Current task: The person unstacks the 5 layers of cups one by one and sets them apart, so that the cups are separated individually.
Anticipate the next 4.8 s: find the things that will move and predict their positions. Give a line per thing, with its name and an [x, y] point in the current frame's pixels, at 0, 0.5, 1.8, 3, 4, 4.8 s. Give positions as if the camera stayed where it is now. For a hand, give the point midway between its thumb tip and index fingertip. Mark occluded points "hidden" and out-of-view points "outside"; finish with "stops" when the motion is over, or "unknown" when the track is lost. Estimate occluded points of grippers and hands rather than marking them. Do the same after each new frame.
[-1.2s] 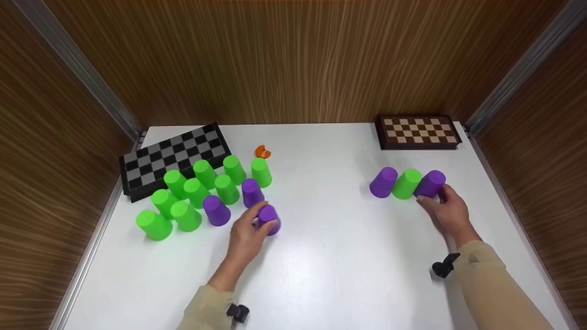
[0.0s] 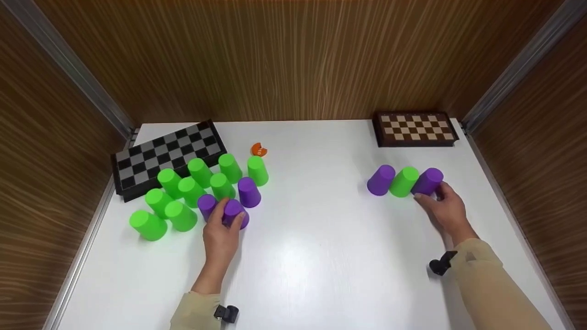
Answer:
purple plastic cup: [381, 180] [381, 180] [384, 178] [288, 169] stops
left hand: [241, 204] [235, 202] [393, 168] [295, 159] [291, 155] [365, 144]

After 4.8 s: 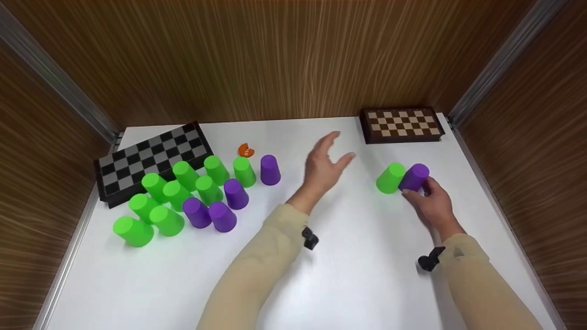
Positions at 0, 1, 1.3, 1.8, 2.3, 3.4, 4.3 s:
green plastic cup: [391, 178] [391, 179] [366, 184] [308, 189] [271, 191] [264, 208] [264, 211]
purple plastic cup: [414, 177] [415, 178] [413, 177] [413, 177] hidden [414, 176] [290, 179]
left hand: [351, 141] [400, 171] [376, 177] [317, 180] [279, 183] [271, 198] [270, 201]

